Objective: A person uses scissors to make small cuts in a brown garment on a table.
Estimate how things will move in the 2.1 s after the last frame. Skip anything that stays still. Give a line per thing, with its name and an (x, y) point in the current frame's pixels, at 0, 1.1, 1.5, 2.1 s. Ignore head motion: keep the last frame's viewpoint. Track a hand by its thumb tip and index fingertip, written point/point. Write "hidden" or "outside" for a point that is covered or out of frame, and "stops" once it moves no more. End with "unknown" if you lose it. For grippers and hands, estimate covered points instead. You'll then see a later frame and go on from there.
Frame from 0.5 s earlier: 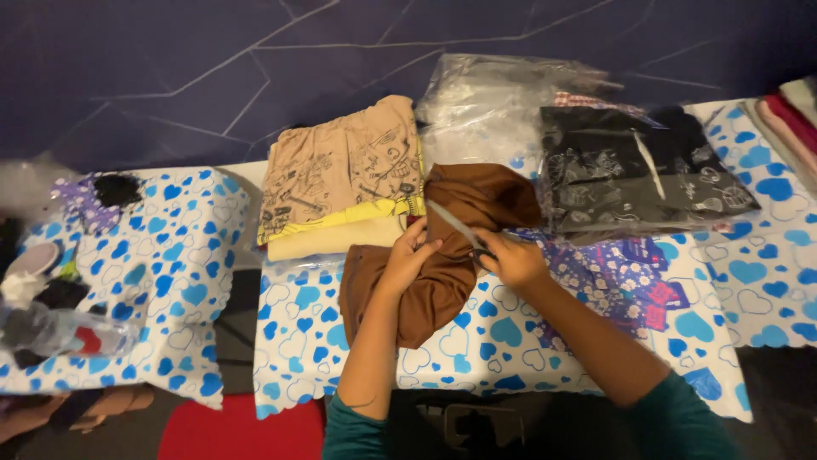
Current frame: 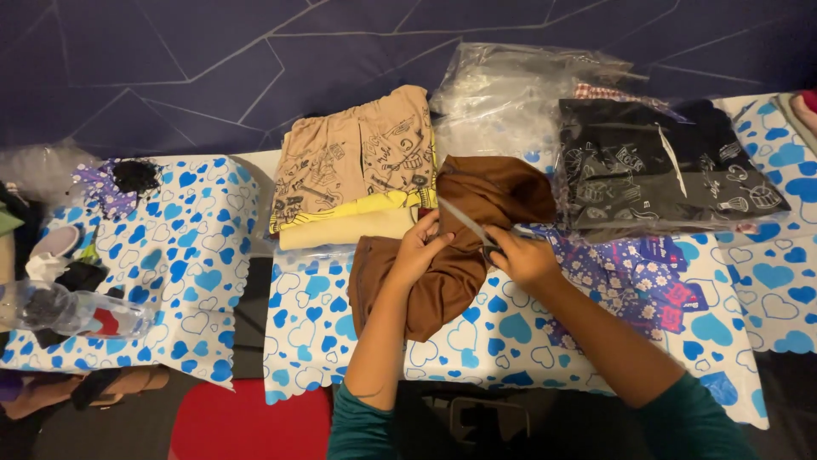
black-handled scissors: (480, 233) (481, 240) (508, 220) (504, 231)
left hand: (461, 233)/(453, 205) (454, 239)/(446, 211) (439, 219)/(435, 196) (408, 184)/(408, 197)
right hand: (491, 250)/(486, 227) (492, 255)/(484, 233) (493, 239)/(513, 205) (484, 261)/(493, 227)

